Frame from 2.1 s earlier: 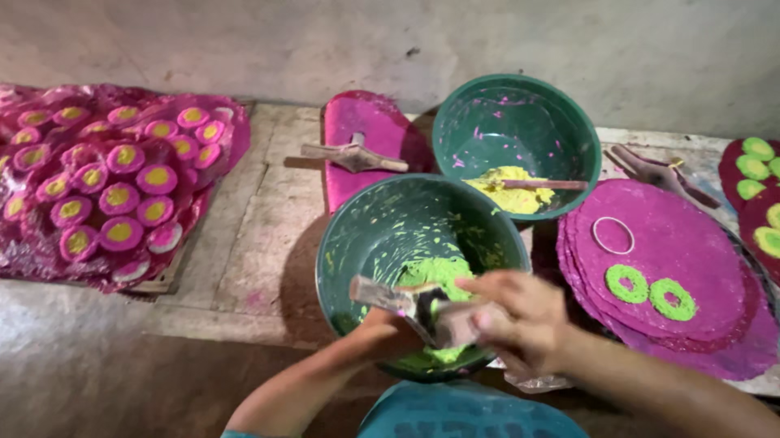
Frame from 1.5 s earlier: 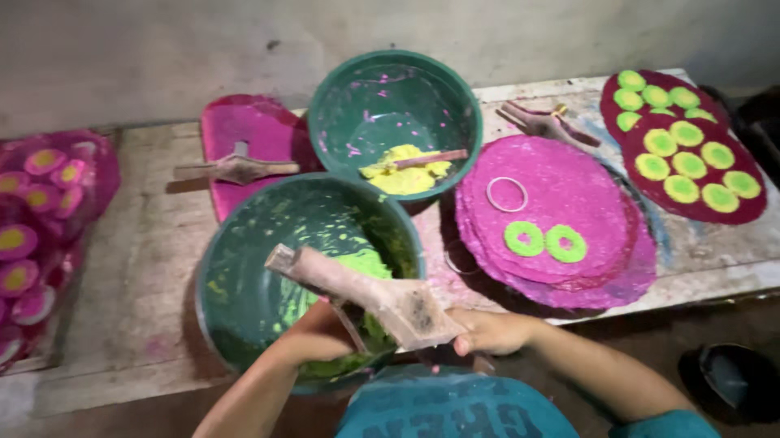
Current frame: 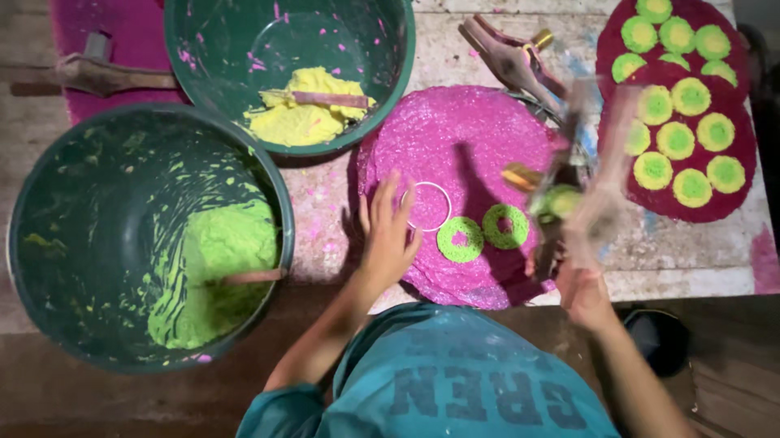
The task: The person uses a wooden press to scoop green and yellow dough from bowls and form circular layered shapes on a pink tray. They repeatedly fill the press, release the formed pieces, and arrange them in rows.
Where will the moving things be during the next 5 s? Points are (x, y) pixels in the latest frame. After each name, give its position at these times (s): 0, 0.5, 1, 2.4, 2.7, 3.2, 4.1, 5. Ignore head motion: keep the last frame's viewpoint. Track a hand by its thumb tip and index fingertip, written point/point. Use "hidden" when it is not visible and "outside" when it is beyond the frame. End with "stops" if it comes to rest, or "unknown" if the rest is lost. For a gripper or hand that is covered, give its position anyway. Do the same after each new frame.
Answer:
wooden dough press with brass nozzle: (573, 201) (467, 193) (452, 186) (612, 215) (598, 219) (572, 207) (429, 192) (486, 175)
white plastic ring: (427, 206) (427, 206) (427, 206) (438, 161) (429, 160) (420, 195) (407, 208) (407, 208)
round tray with pink sheets: (469, 195) (469, 195) (469, 195) (469, 195) (472, 202) (485, 206) stops
left hand: (425, 230)/(419, 186) (353, 114)/(385, 120) (349, 127)/(371, 138) (435, 187)/(418, 122) (382, 170)/(372, 139) (418, 224)/(418, 217) (341, 137)/(353, 151) (390, 163)/(401, 142)
right hand: (591, 269)/(548, 238) (519, 190)/(509, 238) (490, 193)/(503, 233) (655, 264)/(585, 251) (637, 267)/(571, 257) (617, 248)/(553, 243) (465, 191)/(473, 215) (533, 180)/(531, 209)

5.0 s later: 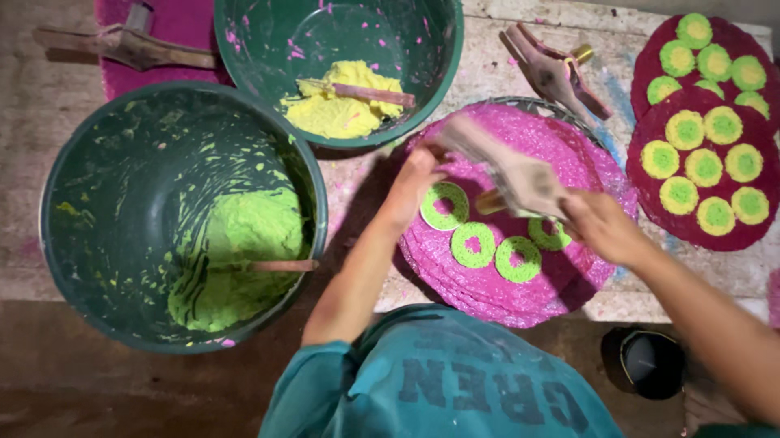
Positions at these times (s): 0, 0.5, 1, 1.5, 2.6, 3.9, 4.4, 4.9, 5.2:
wooden dough press with brass nozzle: (522, 183) (598, 219) (614, 229) (616, 229) (633, 245) (100, 356) (16, 211) (16, 235) (15, 234)
white plastic ring: (444, 206) (450, 206) (451, 208) (451, 208) (462, 197) hidden (402, 186) stops
wooden-handled spatula with green dough: (271, 265) (271, 265) (271, 265) (271, 265) (271, 265) (271, 265) (249, 255) (236, 212) (242, 219)
left hand: (430, 163)/(442, 142) (451, 234)/(438, 166) (441, 232)/(425, 188) (444, 239)/(425, 196) (456, 229)/(446, 151) outside/(71, 349) (56, 241)/(38, 224) (44, 251)/(25, 231) (45, 250)/(29, 231)
right hand: (571, 193)/(564, 222) (627, 260)/(570, 263) (641, 275)/(580, 274) (637, 276)/(578, 274) (645, 292)/(587, 285) (261, 308)/(243, 290) (242, 294)/(226, 264) (212, 225)/(217, 215) (221, 243)/(223, 221)

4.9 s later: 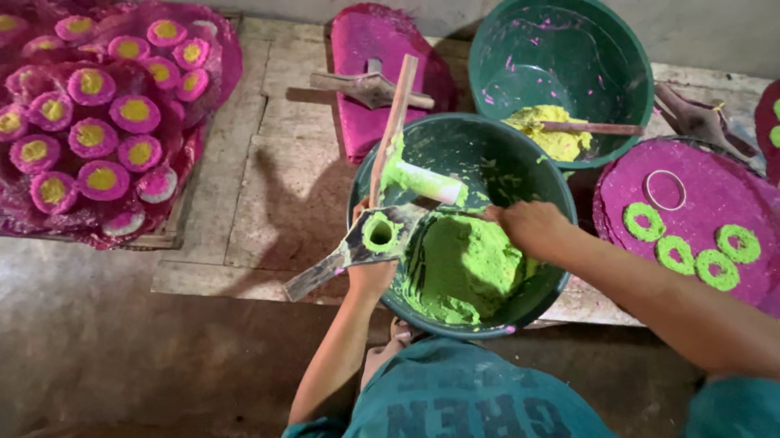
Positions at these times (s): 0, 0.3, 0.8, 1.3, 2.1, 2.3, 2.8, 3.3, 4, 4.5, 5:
wooden dough press with brass nozzle: (380, 213) (382, 212) (383, 204) (428, 225) (389, 186) (409, 181) (415, 168) (443, 233) (390, 195) (396, 171) (395, 191)
wooden-handled spatula with green dough: (485, 215) (472, 225) (471, 282) (452, 237) (487, 212) (455, 224) (455, 222) (538, 259) (506, 231) (458, 230) (487, 270)
left hand: (401, 228)/(389, 210) (406, 226)/(393, 210) (402, 218)/(388, 198) (446, 254)/(435, 210) (416, 204)/(404, 176) (429, 196)/(405, 156) (436, 182)/(421, 152) (460, 257)/(454, 210) (411, 218)/(395, 188) (419, 202)/(402, 166) (407, 239)/(404, 217)
right hand: (502, 219)/(494, 213) (484, 240)/(477, 222) (503, 290)/(473, 282) (482, 254)/(479, 243) (547, 261)/(529, 220) (478, 258)/(469, 221) (483, 255)/(473, 225) (496, 278)/(481, 251) (550, 277)/(524, 235) (475, 254)/(470, 233) (508, 266)/(514, 218)

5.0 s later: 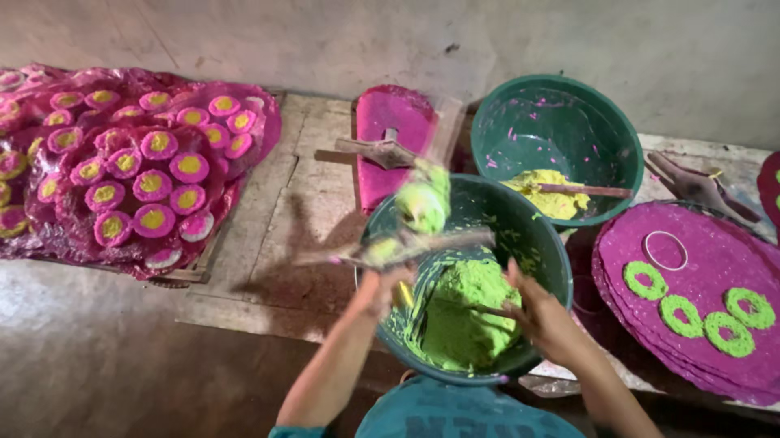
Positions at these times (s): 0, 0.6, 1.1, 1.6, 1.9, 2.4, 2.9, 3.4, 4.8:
wooden dough press with brass nozzle: (402, 234) (461, 350) (537, 308) outside outside outside (779, 287) (768, 255) outside
round tray with pink sheets: (695, 298) (695, 298) (695, 298) (677, 276) (679, 281) (716, 263) stops
wooden-handled spatula with green dough: (490, 311) (533, 300) stops
left hand: (412, 278)/(411, 259) (463, 365)/(466, 329) (521, 328)/(532, 281) (621, 218)/(603, 203) (607, 237)/(591, 227) (685, 313)/(691, 281) (697, 205)/(730, 191) (683, 201)/(691, 183) (692, 228)/(688, 226)
right hand: (506, 304)/(510, 258) (511, 384)/(516, 361) (616, 400)/(551, 357) outside outside outside outside/(773, 338) outside outside

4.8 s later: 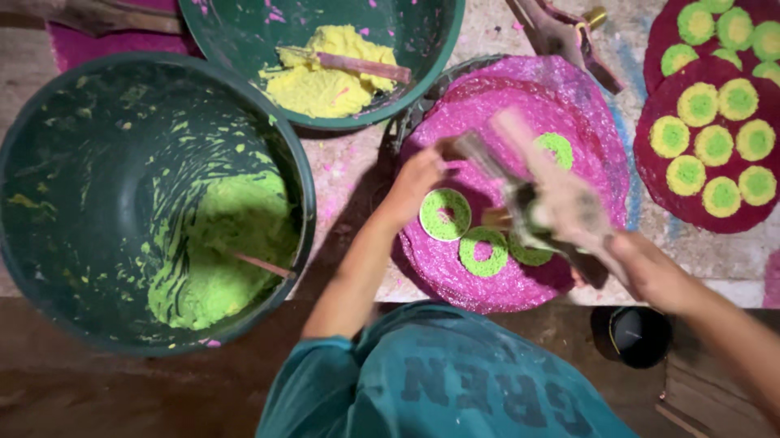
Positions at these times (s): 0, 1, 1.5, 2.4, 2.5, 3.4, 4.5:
wooden dough press with brass nozzle: (548, 213) (647, 252) (566, 227) (483, 185) (486, 180) (609, 210) (566, 248)
left hand: (455, 160)/(465, 151) (403, 189)/(408, 152) (450, 197)/(434, 143) (366, 107)/(392, 125) (371, 97)/(398, 117) (443, 234)/(456, 167) (541, 159)/(564, 138)
right hand: (606, 233)/(573, 263) (694, 321)/(604, 272) (633, 275)/(549, 263) (524, 196)/(529, 223) (528, 190)/(527, 206) (661, 257)/(586, 252) (611, 269)/(573, 298)

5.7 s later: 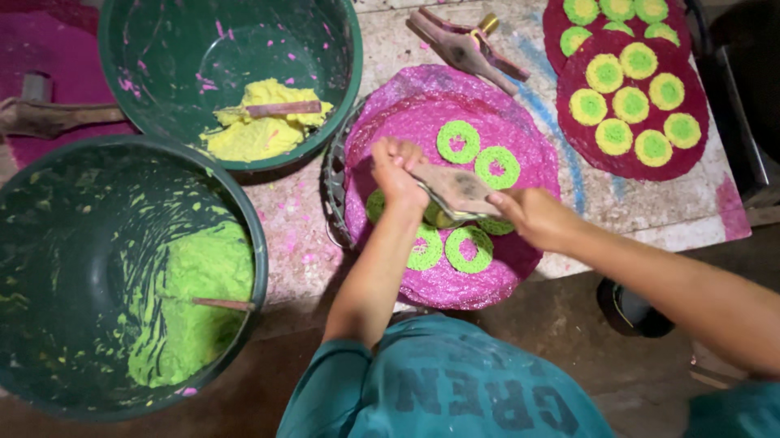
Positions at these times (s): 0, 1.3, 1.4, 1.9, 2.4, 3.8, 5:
wooden dough press with brass nozzle: (453, 195) (485, 357) (502, 384) outside (55, 320) outside outside
wooden-handled spatula with green dough: (216, 303) (216, 303) (216, 303) (216, 303) (216, 303) (101, 356) outside
left hand: (388, 137)/(393, 156) (563, 413)/(585, 380) (559, 437)/(586, 401) (236, 424)/(235, 413) (82, 376)/(102, 356) outside outside
right hand: (493, 194)/(497, 211) (565, 386)/(564, 317) (562, 394)/(561, 320) outside (97, 297)/(23, 269) (94, 362)/(112, 345) (43, 363)/(5, 325)

